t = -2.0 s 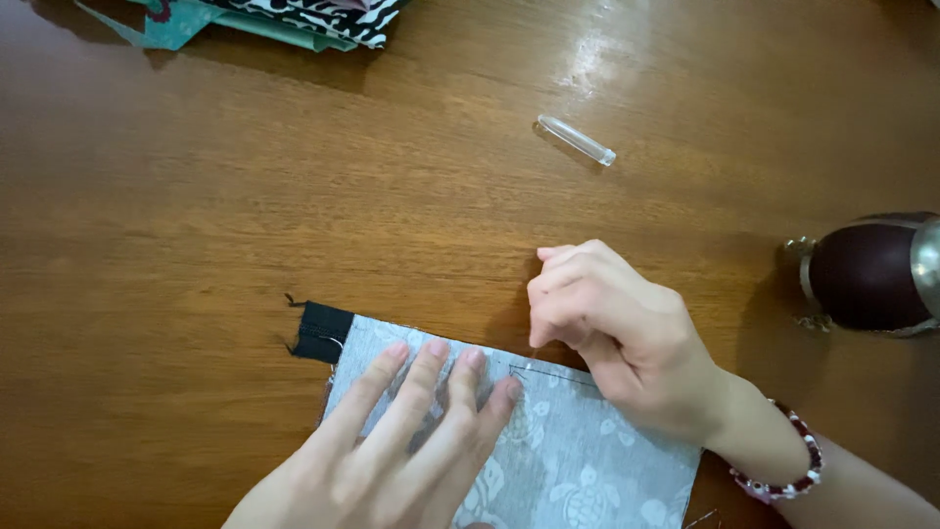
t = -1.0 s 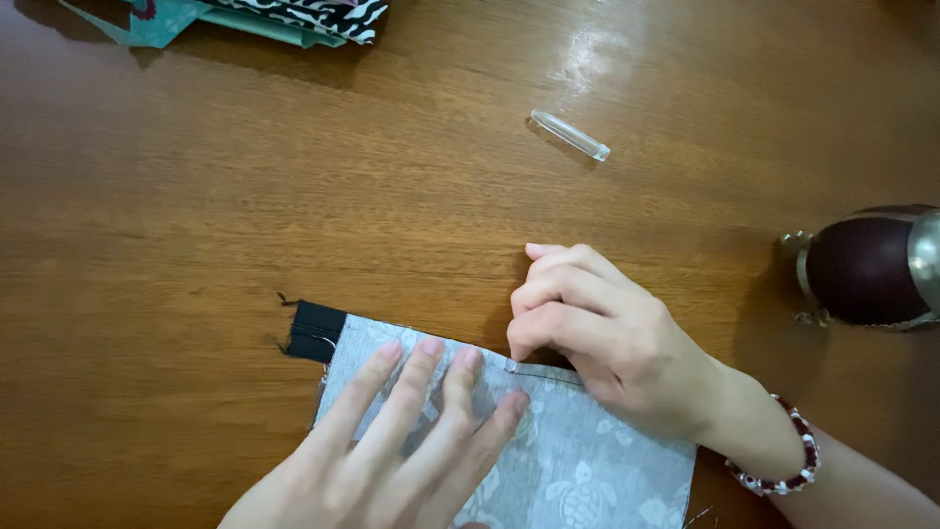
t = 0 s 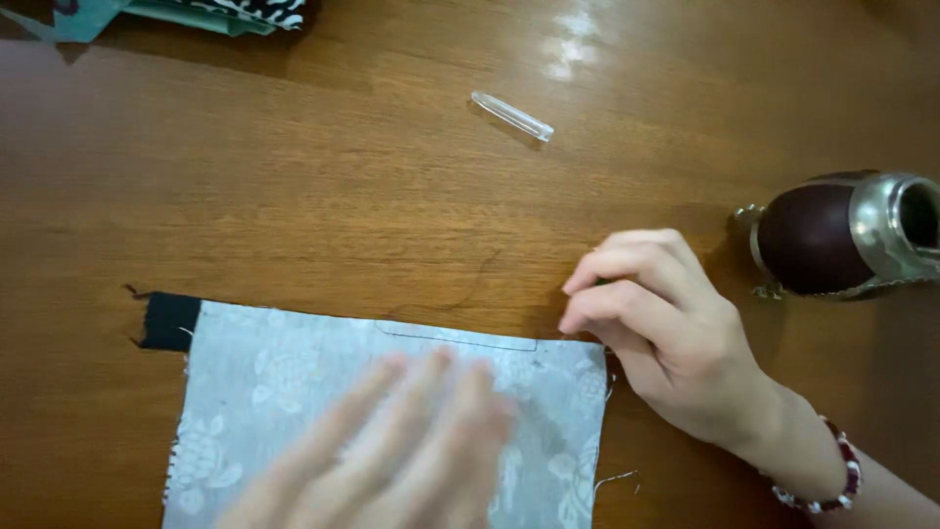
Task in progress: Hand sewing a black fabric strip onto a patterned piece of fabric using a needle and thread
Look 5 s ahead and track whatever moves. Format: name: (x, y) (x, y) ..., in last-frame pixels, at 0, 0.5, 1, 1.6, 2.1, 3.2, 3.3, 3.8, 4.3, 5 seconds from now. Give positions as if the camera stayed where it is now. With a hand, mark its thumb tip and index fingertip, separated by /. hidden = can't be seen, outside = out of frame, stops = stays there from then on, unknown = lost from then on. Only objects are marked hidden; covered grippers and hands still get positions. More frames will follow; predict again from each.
green-handled seam ripper: (520, 322) (556, 314) (558, 313) (564, 310) stops
left hand: (501, 433)/(496, 414) (518, 451)/(547, 411) (527, 449)/(543, 415) (526, 451)/(544, 413) (527, 454)/(546, 407) (520, 459)/(548, 406) (521, 459)/(549, 405) (524, 458)/(547, 406) (521, 458)/(546, 405) (515, 464)/(547, 408)
right hand: (583, 310)/(569, 323) (560, 314)/(546, 343) (561, 321)/(545, 342) (558, 322)/(549, 340) (564, 315)/(551, 347) (565, 314)/(546, 339) (567, 308)/(546, 337) (559, 306)/(546, 335) (558, 308)/(548, 340) (553, 317)/(547, 342)

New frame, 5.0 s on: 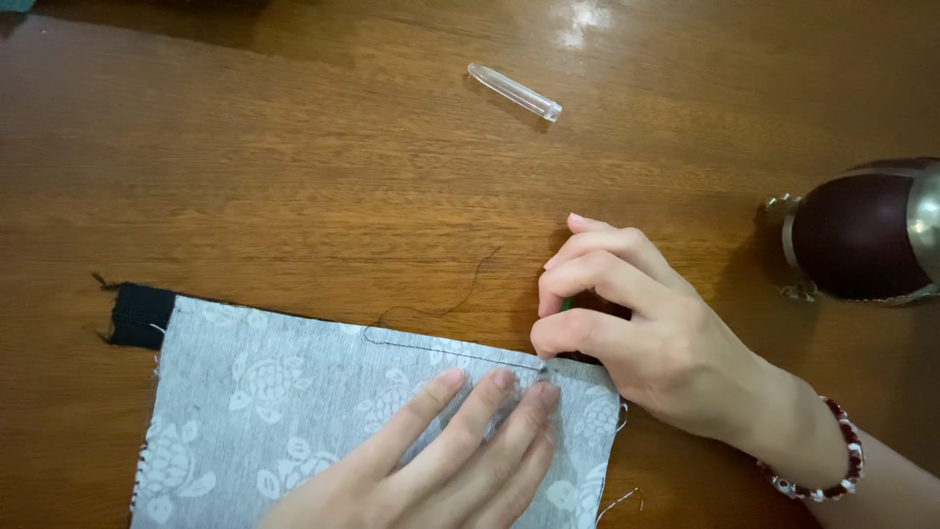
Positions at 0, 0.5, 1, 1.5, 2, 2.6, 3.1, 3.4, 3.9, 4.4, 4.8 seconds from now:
green-handled seam ripper: (564, 309) (539, 374) (611, 390) (637, 372) (641, 399) hidden hidden hidden outside (555, 267) (542, 312)
gray turtle-print fabric with black strip: (374, 433) (372, 436) (375, 433) (378, 432) (378, 433) (375, 441) (412, 430) (388, 445) (391, 438) (360, 447) (351, 423)
left hand: (509, 480)/(547, 419) (506, 476)/(543, 419) (526, 467)/(549, 426) (522, 467)/(548, 433) (519, 463)/(549, 432) (529, 521)/(529, 429) (529, 367)/(527, 288) (466, 377)/(456, 346) (503, 363)/(484, 313) outside/(509, 411) (481, 443)/(506, 402)
right hand: (553, 320)/(548, 348) (568, 321)/(546, 362) (563, 382)/(544, 352) (563, 348)/(566, 342) (565, 379)/(560, 362) (595, 315)/(593, 321) outside outside outside (564, 280)/(512, 239) (562, 328)/(525, 336)

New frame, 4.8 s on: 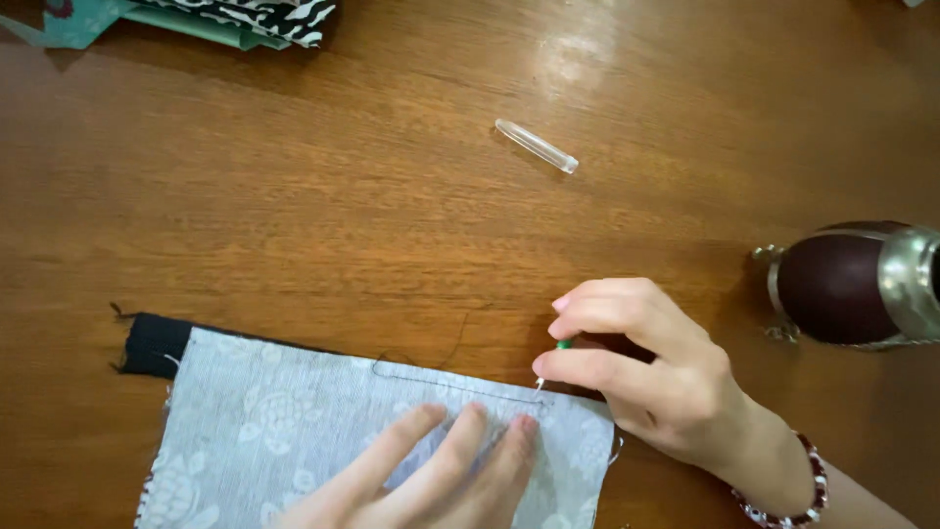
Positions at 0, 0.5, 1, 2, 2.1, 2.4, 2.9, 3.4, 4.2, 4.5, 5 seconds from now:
green-handled seam ripper: (561, 348) (553, 357) (552, 361) (551, 382) (547, 388) (576, 320) (573, 320) (539, 404) (535, 400) (535, 396) (535, 391)
left hand: (501, 470)/(525, 432) (497, 467)/(525, 427) (495, 474)/(525, 430) (492, 478)/(520, 442) (496, 479)/(521, 440) (494, 480)/(522, 440) (497, 477)/(519, 439) (493, 477)/(522, 443) (490, 476)/(521, 438) (485, 481)/(523, 439) (481, 486)/(525, 441)
right hand: (581, 364)/(543, 369) (557, 373)/(536, 369) (556, 382)/(538, 386) (588, 360)/(551, 369) (582, 371)/(551, 374) (575, 375)/(550, 375) (573, 376)/(549, 385) (570, 372)/(541, 395) (566, 385)/(537, 392) (581, 379)/(549, 411) (551, 372)/(544, 378)

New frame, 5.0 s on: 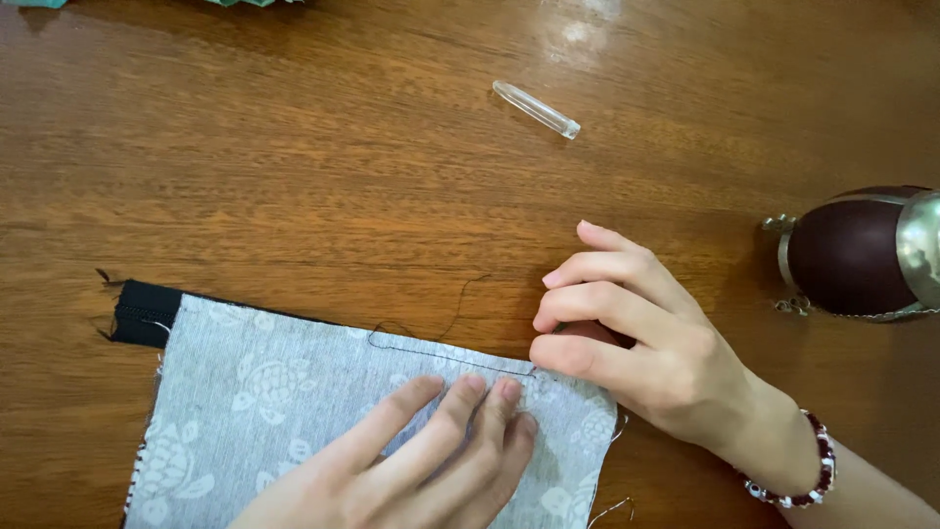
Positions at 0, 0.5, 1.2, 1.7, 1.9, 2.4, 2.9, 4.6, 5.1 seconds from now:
green-handled seam ripper: (535, 369) (532, 380) (531, 368) (531, 378) (531, 383) (560, 273) (589, 251) stops
gray turtle-print fabric with black strip: (374, 435) (374, 436) (373, 437) (373, 436) (372, 437) (377, 461) (413, 504) stops
left hand: (479, 462)/(524, 418) (481, 464)/(523, 416) (478, 467)/(521, 418) (477, 466)/(522, 418) (478, 469)/(522, 417) (475, 469)/(517, 420) (481, 406)/(501, 396) (457, 360)/(486, 380) (461, 346)/(472, 337)
right hand: (550, 349)/(544, 355) (568, 347)/(535, 371) (554, 343)/(538, 357) (556, 354)/(532, 369) (576, 338)/(538, 377) (566, 292)/(530, 285) outside unknown

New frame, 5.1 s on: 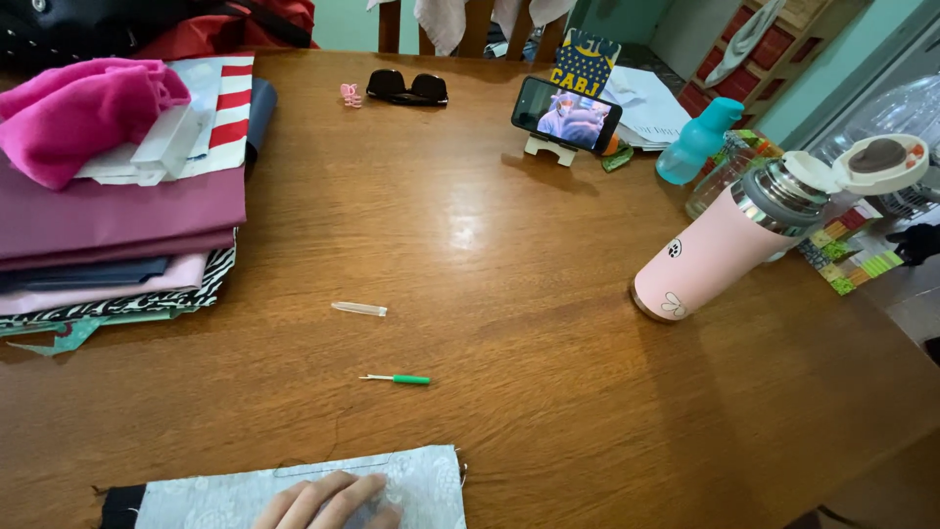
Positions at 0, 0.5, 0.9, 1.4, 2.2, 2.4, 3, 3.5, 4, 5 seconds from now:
green-handled seam ripper: (399, 379) (399, 379) (399, 379) (399, 379) (401, 413) (401, 418) (398, 423) (388, 459) (393, 414) (391, 463)
maroon mate gourd with metal straw: hidden outside (557, 351) (552, 342) stops
gray turtle-print fabric with black strip: (304, 500) (304, 500) (304, 500) (304, 500) (280, 483) (281, 479) (280, 479) (277, 484) (273, 493) (271, 495)
left hand: (383, 499)/(387, 486) (370, 519)/(396, 509) outside/(400, 513) outside/(404, 518) (404, 523)/(406, 508) (405, 523)/(405, 508) (403, 522)/(402, 510) outside/(400, 510) outside/(400, 515) outside/(397, 516)

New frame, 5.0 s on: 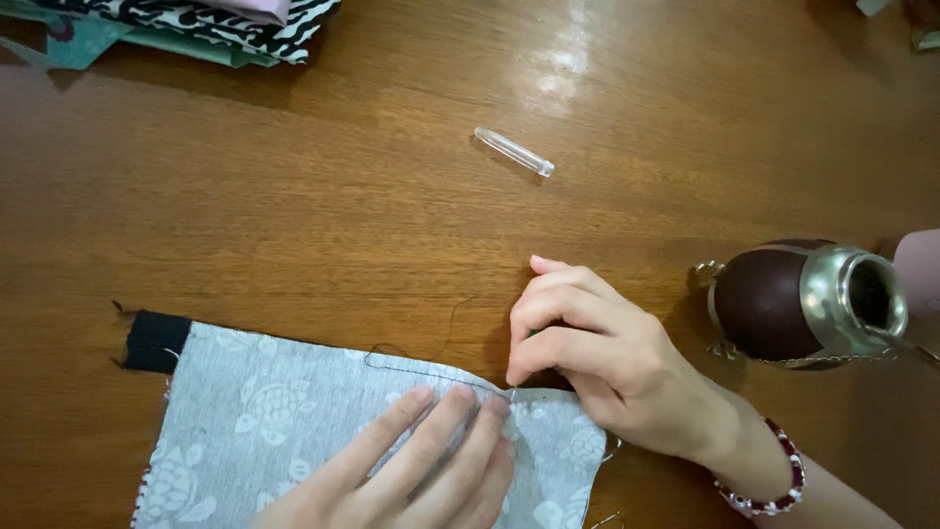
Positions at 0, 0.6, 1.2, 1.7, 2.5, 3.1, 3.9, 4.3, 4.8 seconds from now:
green-handled seam ripper: (514, 388) (538, 326) (528, 334) stops
right hand: (559, 330)/(519, 379) (558, 331)/(521, 372) (542, 346)/(515, 365) (552, 346)/(533, 388) (548, 340)/(514, 364) (558, 340)/(532, 378) (533, 346)/(510, 373) (553, 341)/(544, 380) (537, 334)/(514, 363)

